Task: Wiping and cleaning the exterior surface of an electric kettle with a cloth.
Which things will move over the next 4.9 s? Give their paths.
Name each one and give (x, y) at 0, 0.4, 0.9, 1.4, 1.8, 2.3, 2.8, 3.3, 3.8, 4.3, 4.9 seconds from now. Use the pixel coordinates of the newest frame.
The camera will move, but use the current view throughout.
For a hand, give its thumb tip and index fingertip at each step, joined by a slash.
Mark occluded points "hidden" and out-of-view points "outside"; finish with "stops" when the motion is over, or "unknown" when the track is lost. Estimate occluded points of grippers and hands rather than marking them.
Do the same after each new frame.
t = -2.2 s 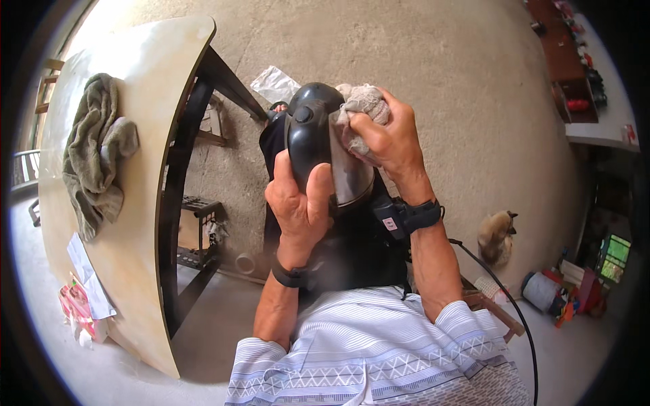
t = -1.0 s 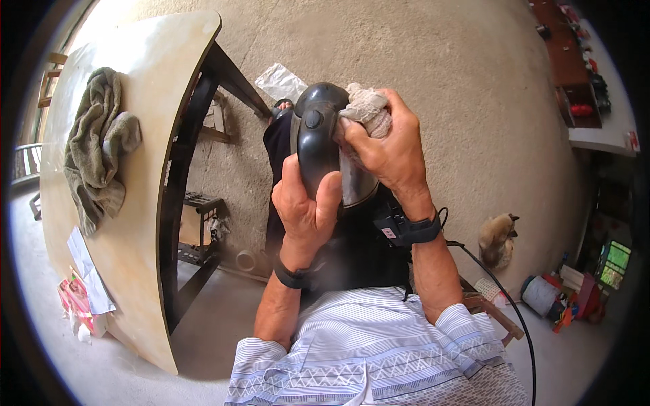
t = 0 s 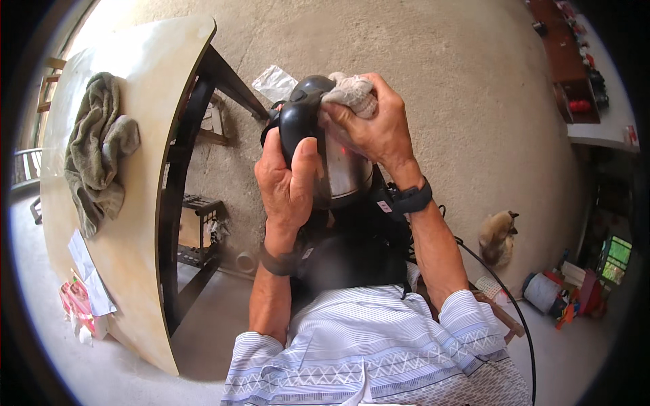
steel electric kettle with black handle: (328, 145) (322, 140) (327, 134) (326, 132) (327, 134) (327, 136) (323, 142) (323, 132) (324, 133) (315, 113) (327, 133)
whitish cloth with pink edge: (350, 96) (362, 135) (366, 134) (367, 145) (367, 149) (365, 156) (344, 87) (366, 152) (371, 151) (343, 133) (341, 75)
left hand: (308, 136)/(309, 135) (295, 117)/(303, 125) (305, 98)/(310, 112) (310, 102)/(314, 114) (312, 106)/(313, 118) (309, 107)/(312, 119) (296, 99)/(305, 111) (301, 86)/(310, 100) (303, 86)/(311, 101) (306, 82)/(313, 99) (277, 82)/(295, 99)
right hand: (323, 106)/(349, 87) (332, 149)/(361, 126) (338, 145)/(363, 123) (345, 156)/(365, 132) (344, 162)/(365, 137) (344, 167)/(363, 140) (323, 92)/(345, 77) (337, 169)/(367, 139) (346, 171)/(366, 140) (321, 146)/(340, 115) (326, 73)/(346, 69)

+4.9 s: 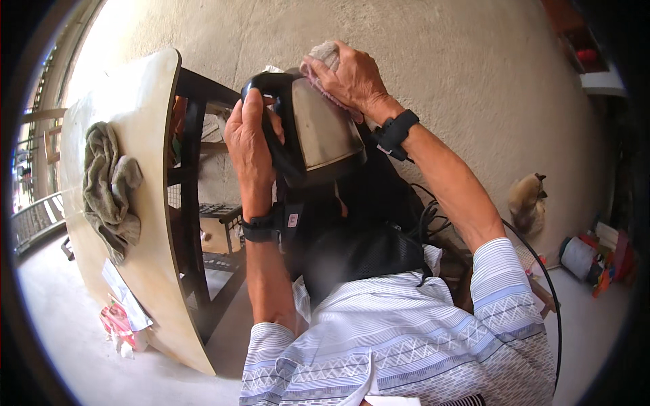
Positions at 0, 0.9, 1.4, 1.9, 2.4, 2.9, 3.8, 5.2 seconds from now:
steel electric kettle with black handle: (313, 127) (287, 134) (305, 125) (320, 140) (315, 158) (298, 172) (299, 173) (292, 164)
whitish cloth with pink edge: (323, 63) (324, 95) (367, 79) (342, 73) (348, 87) (331, 168) (335, 184) (305, 117)
left hand: (250, 90)/(274, 101) (245, 132)/(246, 126) (318, 171)/(301, 152) (336, 183)/(328, 158) (319, 201)/(297, 189) (349, 211)/(326, 206) (351, 219)/(327, 213) (325, 190)/(294, 181)
right hand: (305, 66)/(328, 56) (300, 105)/(321, 90) (356, 73)/(350, 66) (322, 74)/(339, 79) (368, 58)/(357, 76) (315, 176)/(317, 141) (332, 187)/(329, 146) (291, 133)/(292, 100)

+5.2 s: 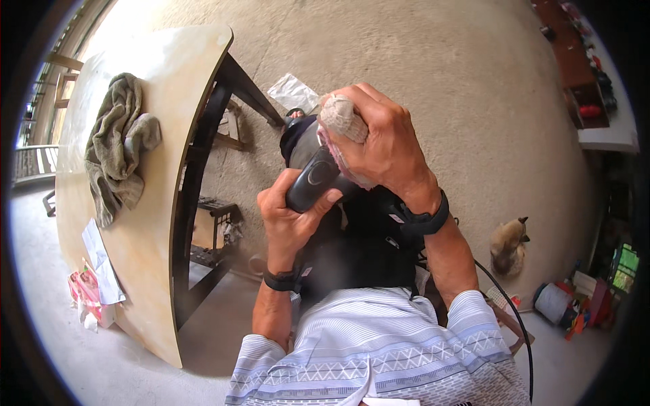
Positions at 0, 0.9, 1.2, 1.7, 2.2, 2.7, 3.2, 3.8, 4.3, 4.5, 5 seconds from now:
steel electric kettle with black handle: (317, 162) (308, 163) (325, 158) (277, 160) (293, 153) (330, 169) (328, 171) (334, 178) (335, 173) (332, 169) (334, 168)
whitish cloth with pink edge: (341, 122) (332, 137) (360, 86) (303, 152) (331, 130) (388, 156) (368, 188) (393, 163) (409, 182) (396, 208) (373, 215)
left hand: (344, 192)/(313, 180) (341, 199)/(308, 183) (325, 198)/(299, 187) (281, 191)/(263, 156) (288, 201)/(272, 155) (341, 227)/(320, 180) (364, 235)/(358, 203) (361, 233)/(360, 196) (361, 228)/(344, 183) (358, 219)/(333, 173) (356, 219)/(338, 165)
right hand: (324, 133)/(333, 104) (312, 142)/(316, 121) (342, 73)/(349, 88) (279, 162)/(296, 112) (306, 123)/(319, 99) (371, 146)/(376, 135) (353, 180)/(370, 148) (377, 141)/(379, 141) (410, 170)/(396, 163) (379, 200)/(396, 172) (360, 215)/(364, 183)

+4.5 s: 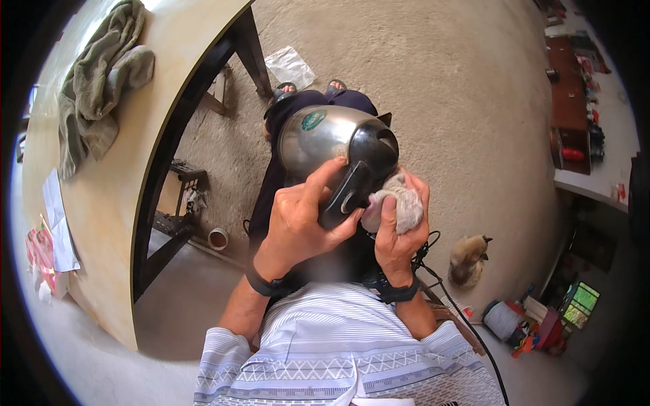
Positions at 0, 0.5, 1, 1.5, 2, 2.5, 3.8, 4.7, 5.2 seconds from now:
steel electric kettle with black handle: (337, 152) (340, 151) (340, 153) (336, 149) (340, 138) (341, 134) (337, 143) (337, 146) (337, 148)
whitish cloth with pink edge: (396, 206) (377, 210) (383, 205) (388, 202) (349, 229) (365, 198) (391, 173) (395, 188) (375, 209)
left hand: (353, 210)/(341, 156) (348, 210)/(349, 149) (346, 212)/(350, 153) (332, 207)/(332, 145) (340, 195)/(317, 121) (342, 192)/(322, 120) (345, 203)/(339, 131) (341, 207)/(345, 135) (329, 204)/(324, 138)
right hand: (382, 195)/(401, 169) (360, 206)/(376, 174) (377, 205)/(375, 175) (379, 200)/(384, 170) (339, 228)/(349, 193) (352, 198)/(367, 164) (388, 177)/(382, 146) (392, 187)/(385, 160) (373, 208)/(370, 183)

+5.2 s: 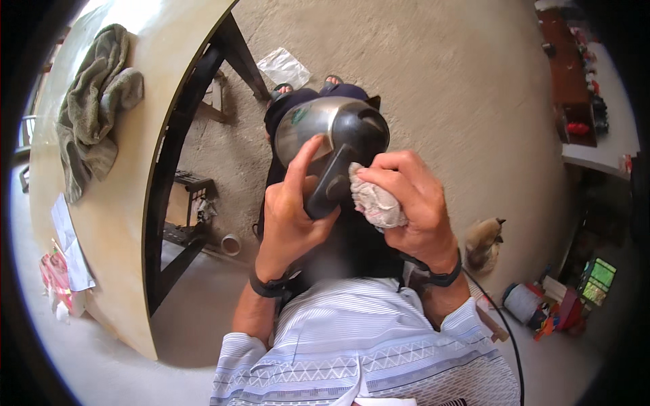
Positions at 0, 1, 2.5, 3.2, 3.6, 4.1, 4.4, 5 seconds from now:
steel electric kettle with black handle: (331, 142) (325, 139) (334, 124) (352, 96) (346, 110) (324, 120) (329, 135) (364, 130)
whitish cloth with pink edge: (376, 199) (368, 163) (393, 122) (361, 163) (414, 108) (354, 85) (363, 104) (407, 117)
left hand: (331, 198)/(316, 133) (337, 195)/(330, 129) (338, 172)/(301, 116) (356, 178)/(335, 99) (342, 163)/(316, 94) (316, 153)/(309, 99) (340, 158)/(315, 109) (370, 159)/(349, 108)
right hand: (375, 199)/(366, 173) (376, 154)/(368, 130) (379, 121)/(389, 107) (354, 152)/(362, 117) (394, 104)/(408, 85) (345, 94)/(362, 67) (351, 102)/(372, 74) (392, 113)/(405, 88)

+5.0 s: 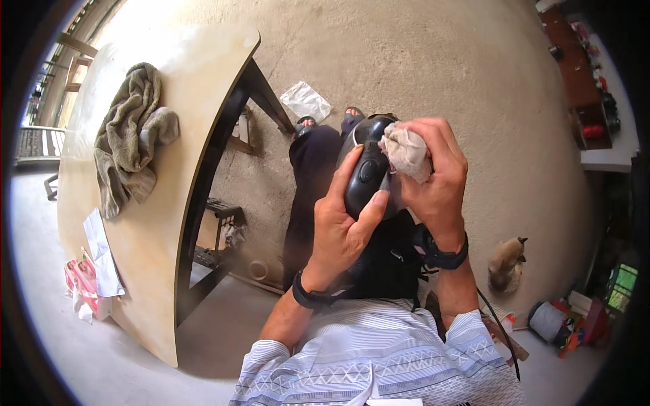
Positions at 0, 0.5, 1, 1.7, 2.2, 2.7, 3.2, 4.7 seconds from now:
steel electric kettle with black handle: (370, 165) (365, 169) (367, 170) (372, 175) (375, 175) (371, 177) (371, 180) (364, 177)
whitish cloth with pink edge: (405, 151) (400, 154) (390, 134) (398, 133) (412, 125) (412, 139) (392, 125) (398, 145)
left hand: (376, 192)/(356, 147) (383, 194)/(365, 148) (398, 199)/(380, 153) (398, 214)/(394, 163) (391, 214)/(387, 167) (392, 218)/(391, 169) (387, 217)/(383, 168) (373, 208)/(364, 160)
right hand: (393, 149)/(401, 125) (392, 153)/(392, 131) (390, 138)/(383, 111) (388, 144)/(382, 113) (398, 142)/(409, 98) (401, 162)/(401, 112) (384, 141)/(386, 106) (394, 155)/(403, 121)

